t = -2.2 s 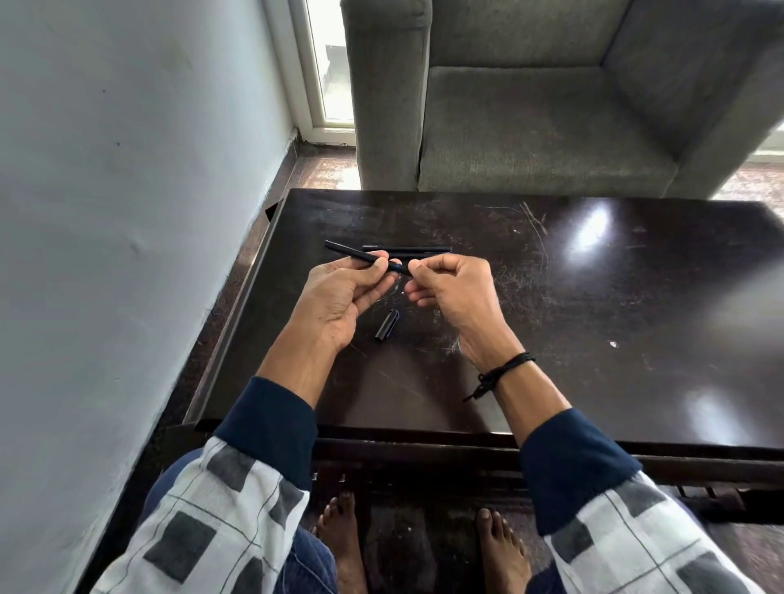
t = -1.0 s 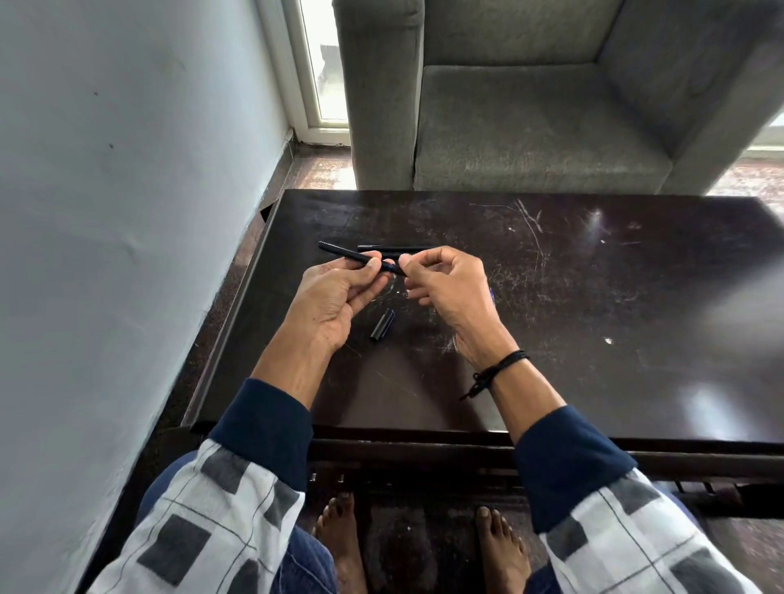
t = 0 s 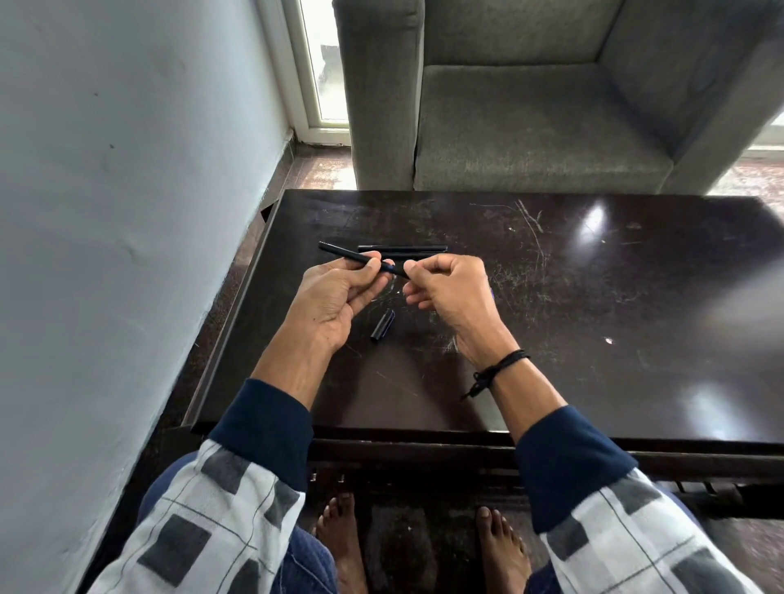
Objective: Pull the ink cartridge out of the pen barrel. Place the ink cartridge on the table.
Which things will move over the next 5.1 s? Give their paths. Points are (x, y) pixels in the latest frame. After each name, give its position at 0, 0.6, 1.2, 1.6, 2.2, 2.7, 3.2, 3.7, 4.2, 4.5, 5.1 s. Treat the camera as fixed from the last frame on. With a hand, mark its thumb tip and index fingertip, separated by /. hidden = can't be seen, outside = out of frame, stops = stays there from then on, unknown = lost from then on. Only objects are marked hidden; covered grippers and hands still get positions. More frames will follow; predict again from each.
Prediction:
black pen barrel: (352, 255) (353, 256) (351, 255) (352, 256) (351, 256) (337, 252) (317, 248) (332, 253) (328, 251) (335, 253) (328, 251)
black and blue pen tip section: (401, 272) (397, 271) (393, 268) (393, 269) (398, 273) (407, 272) (428, 312) (438, 319) stops
blue ink cartridge: hidden hidden hidden hidden hidden (381, 265) (369, 256) (381, 263) (398, 263) (410, 259) (472, 255)
left hand: (379, 271)/(383, 261) (380, 271)/(383, 263) (378, 270)/(382, 261) (378, 271)/(382, 262) (376, 270)/(380, 262) (362, 265)/(367, 253) (345, 260)/(345, 249) (360, 265)/(363, 253) (356, 261)/(358, 248) (361, 265)/(363, 249) (356, 263)/(357, 247)
right hand: (407, 260)/(408, 276) (401, 274)/(404, 276) (395, 263)/(406, 266) (395, 268)/(406, 266) (406, 266)/(407, 274) (411, 280)/(411, 272) (440, 311)/(428, 307) (401, 279)/(411, 267) (434, 268)/(433, 270) (439, 259)/(441, 256) (486, 220)/(492, 229)

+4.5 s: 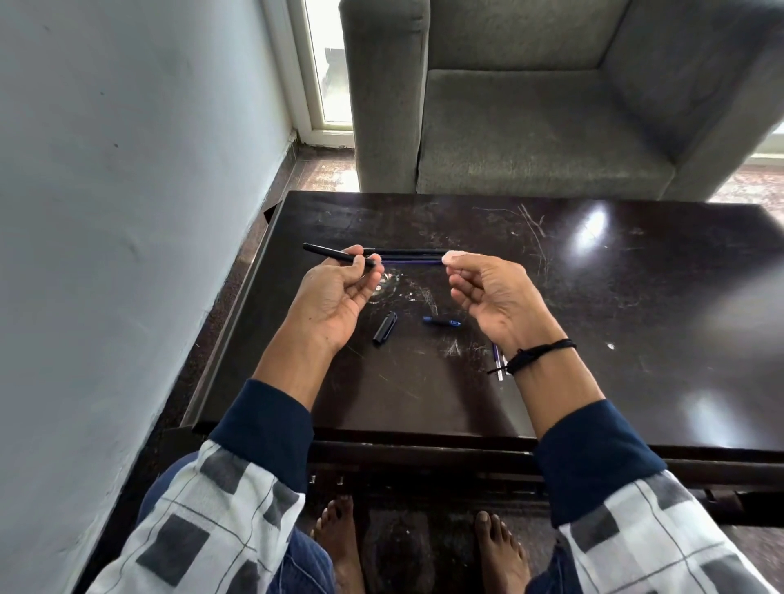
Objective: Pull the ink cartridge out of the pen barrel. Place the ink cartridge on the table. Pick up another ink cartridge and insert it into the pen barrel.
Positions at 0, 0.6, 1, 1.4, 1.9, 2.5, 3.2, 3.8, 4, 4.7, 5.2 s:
black pen barrel: (338, 255) (332, 252) (334, 252) (333, 252) (314, 241) (269, 237) (268, 235) (274, 227) (308, 227) (342, 235) (306, 225)
blue ink cartridge: (414, 262) (476, 259) (523, 325) (506, 338) stops
blue ink cartridge: (328, 333) (328, 333) (328, 333) (328, 333) (328, 333) (328, 333) (326, 332) (323, 290) (377, 252) (395, 263) (356, 261)
left hand: (365, 267)/(367, 251) (360, 265)/(360, 249) (361, 266)/(363, 250) (359, 266)/(362, 251) (340, 255)/(343, 239) (303, 241)/(300, 233) (300, 240)/(299, 232) (301, 234)/(303, 226) (332, 240)/(338, 230) (365, 257)/(370, 247) (333, 244)/(337, 233)
right hand: (443, 262)/(445, 259) (490, 224)/(496, 233) (500, 291)/(523, 289) (497, 299)/(519, 300) (517, 286)/(515, 283) (346, 347)/(330, 335) (325, 351)/(316, 350) (331, 291)/(321, 291) (382, 254)/(374, 248) (377, 264)/(377, 260) (386, 280)/(377, 273)

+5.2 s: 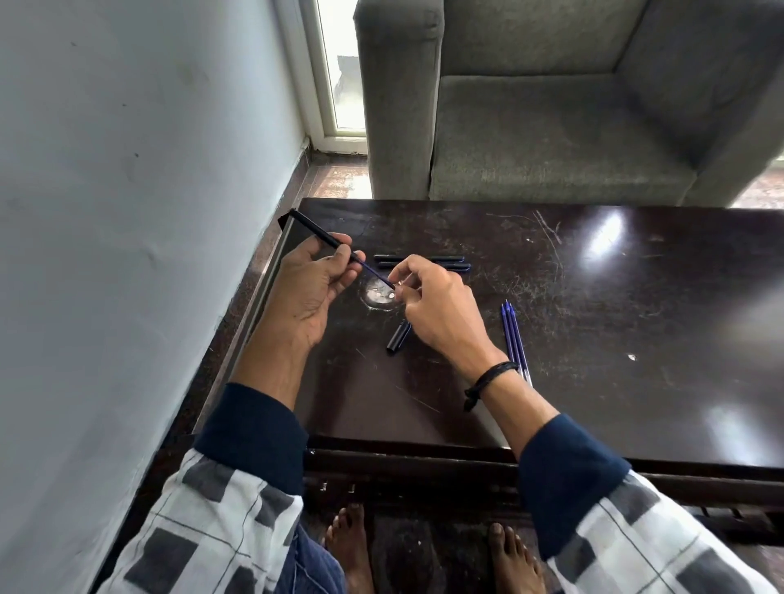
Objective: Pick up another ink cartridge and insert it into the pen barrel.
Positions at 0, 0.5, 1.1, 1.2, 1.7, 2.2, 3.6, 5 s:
black pen barrel: (322, 234) (334, 243) (343, 247) (343, 249) (344, 249) (342, 250) (360, 257) (359, 257)
black and blue pen tip section: (456, 331) (456, 331) (456, 331) (456, 331) (456, 331) (437, 307) (405, 286) (402, 276)
left hand: (348, 253)/(352, 242) (356, 261)/(362, 252) (369, 263)/(373, 261) (369, 267)/(372, 263) (369, 269)/(373, 262) (366, 268)/(371, 259) (386, 278)/(389, 268) (390, 271)/(391, 269)
right hand: (401, 289)/(392, 282) (396, 291)/(394, 288) (393, 291)/(393, 281) (393, 290)/(395, 280) (440, 305)/(445, 300) (441, 313)/(438, 308) (407, 295)/(409, 289) (406, 281)/(405, 277)

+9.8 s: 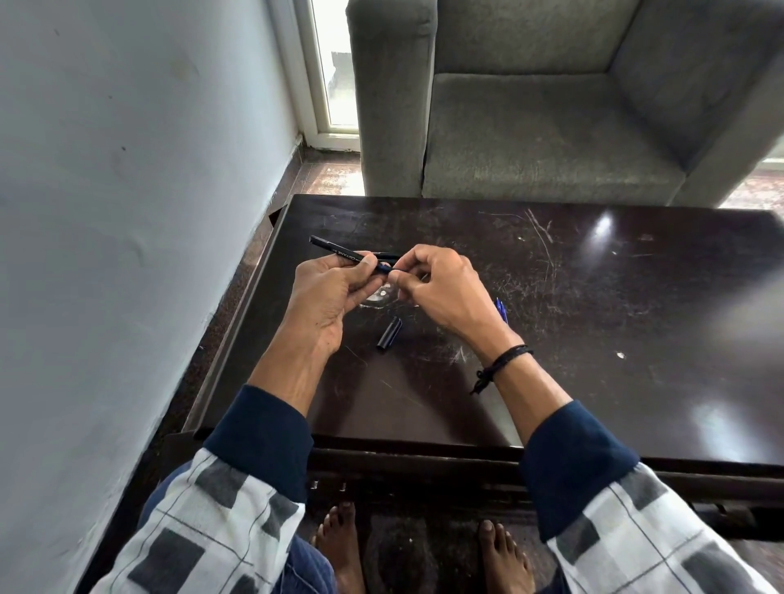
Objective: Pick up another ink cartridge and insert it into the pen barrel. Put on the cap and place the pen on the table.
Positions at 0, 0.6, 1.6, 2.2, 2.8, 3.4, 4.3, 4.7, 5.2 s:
black pen barrel: (343, 252) (345, 253) (343, 251) (343, 250) (342, 250) (343, 249) (343, 251) (346, 249) (321, 238)
left hand: (375, 263)/(377, 263) (377, 265)/(378, 264) (373, 267)/(375, 261) (375, 265)/(376, 259) (374, 264)/(375, 259) (375, 264)/(376, 259) (374, 265)/(376, 262) (375, 269)/(378, 261) (349, 245)/(352, 245)

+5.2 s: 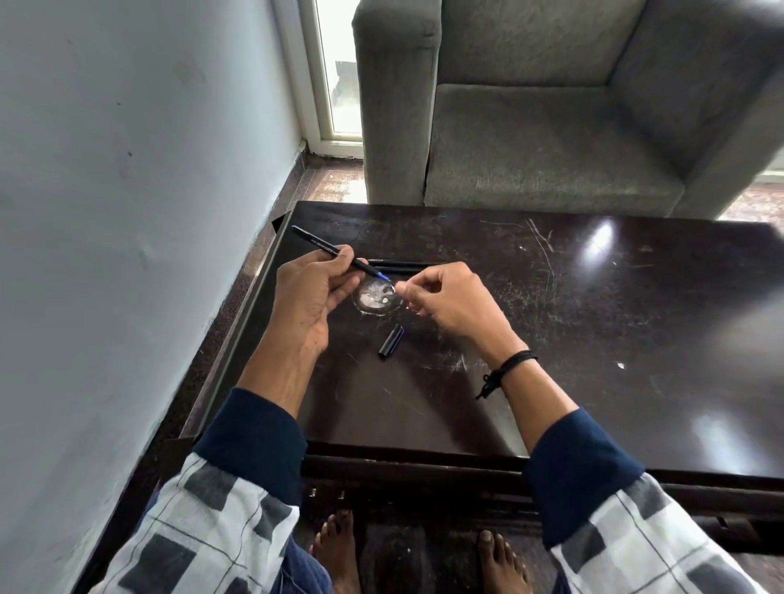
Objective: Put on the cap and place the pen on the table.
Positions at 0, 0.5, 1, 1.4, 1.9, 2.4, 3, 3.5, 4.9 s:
black pen barrel: (325, 245) (321, 245) (327, 248) (348, 256) (346, 261) (350, 271) (384, 263) (395, 291) (409, 277)
black pen cap: (391, 342) (396, 345) (406, 293) (396, 288) (396, 283) (401, 291) (434, 266) (439, 285) (448, 278)
left hand: (353, 252)/(355, 252) (350, 254)/(352, 255) (355, 261)/(359, 255) (377, 271)/(382, 268) (324, 238)/(357, 255) (334, 251)/(360, 264) (356, 262)/(352, 259) (365, 293)/(359, 276) (379, 270)/(375, 246)
right hand: (395, 286)/(403, 297) (401, 345)/(396, 336) (402, 307)/(414, 298) (396, 297)/(405, 289) (401, 293)/(404, 286) (404, 299)/(406, 291) (443, 269)/(447, 264) (446, 284)/(455, 280) (473, 278)/(474, 268)

